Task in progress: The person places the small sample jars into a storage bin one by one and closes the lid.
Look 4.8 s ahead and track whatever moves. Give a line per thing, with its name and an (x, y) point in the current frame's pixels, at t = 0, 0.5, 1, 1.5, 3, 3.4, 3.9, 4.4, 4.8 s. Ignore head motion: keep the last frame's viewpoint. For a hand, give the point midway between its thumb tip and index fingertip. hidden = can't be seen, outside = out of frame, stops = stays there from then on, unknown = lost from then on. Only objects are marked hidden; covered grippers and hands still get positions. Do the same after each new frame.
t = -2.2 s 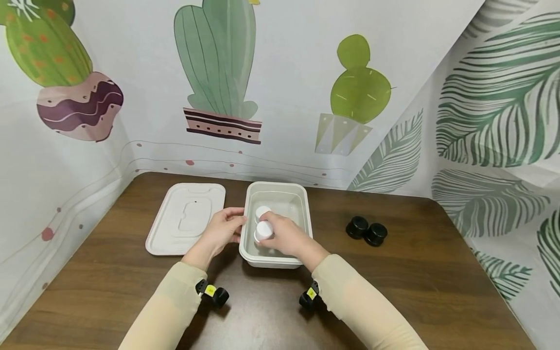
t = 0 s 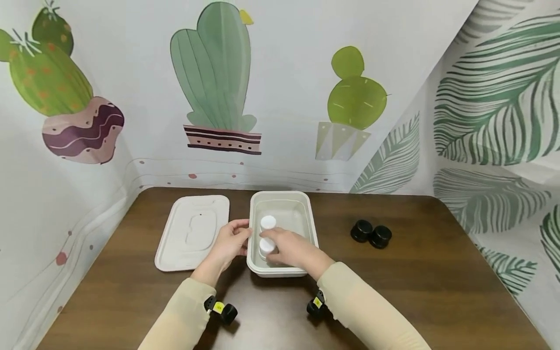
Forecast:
right hand: (263, 248) (264, 247) (265, 240) (303, 227) (370, 225) (378, 225) (383, 226) stops

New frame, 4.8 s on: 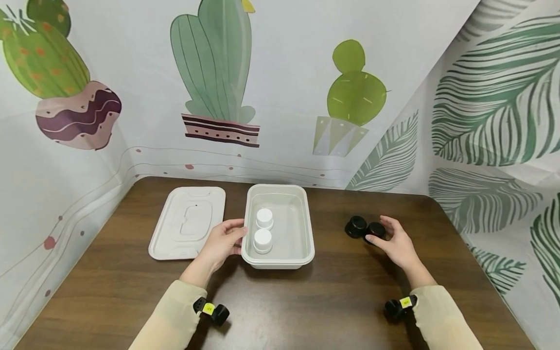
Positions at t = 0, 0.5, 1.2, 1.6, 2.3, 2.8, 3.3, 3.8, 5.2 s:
small black jar: (375, 231) (376, 232) (376, 231) (378, 230) (381, 227) (381, 225) (377, 222) (373, 219) (347, 213)
right hand: (378, 226) (376, 228) (376, 229) (379, 227) (383, 223) (381, 221) (377, 220) (371, 217) (347, 209)

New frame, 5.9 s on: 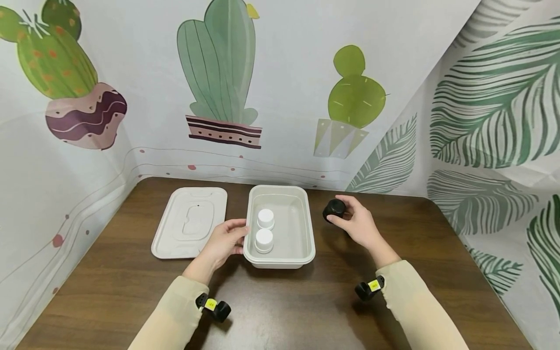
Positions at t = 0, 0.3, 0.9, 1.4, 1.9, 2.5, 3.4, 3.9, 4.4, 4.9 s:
small black jar: (334, 210) (329, 210) (320, 207) (315, 208) (306, 208) (293, 208) (285, 211) (283, 214) stops
right hand: (333, 207) (328, 207) (319, 206) (313, 206) (305, 205) (293, 205) (283, 210) (283, 213) (282, 214) (283, 219)

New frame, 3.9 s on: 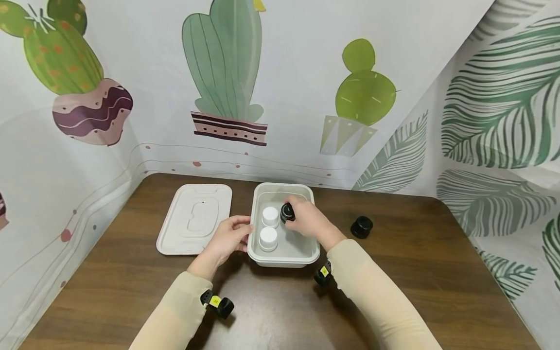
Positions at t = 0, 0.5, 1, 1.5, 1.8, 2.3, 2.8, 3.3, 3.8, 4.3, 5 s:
right hand: (288, 212) (287, 212) (288, 218) (289, 218) (288, 216) (285, 214) (285, 210) (293, 208) (308, 210) (321, 213) (332, 214)

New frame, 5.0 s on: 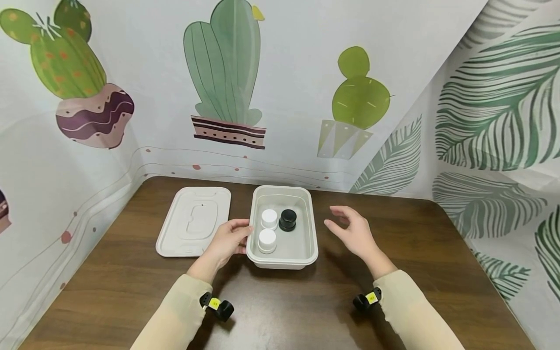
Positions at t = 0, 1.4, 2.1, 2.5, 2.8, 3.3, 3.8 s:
right hand: (330, 215) (354, 214) (360, 216) stops

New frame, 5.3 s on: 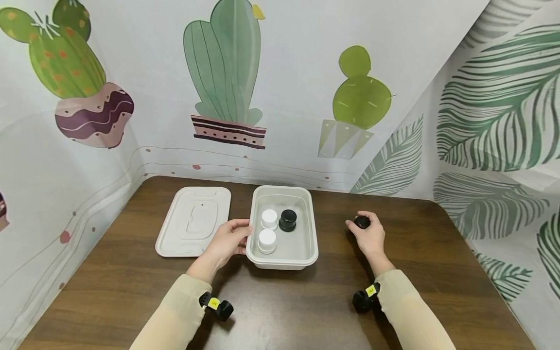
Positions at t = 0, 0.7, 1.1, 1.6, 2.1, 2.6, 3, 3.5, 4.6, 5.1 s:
small black jar: (361, 224) (359, 222) (356, 222) (351, 222) (346, 223) (340, 225) (334, 226) (330, 225) (317, 219) (307, 219)
right hand: (355, 218) (352, 217) (348, 216) (342, 216) (338, 215) (332, 215) (328, 216) (326, 217) (311, 215) (302, 217)

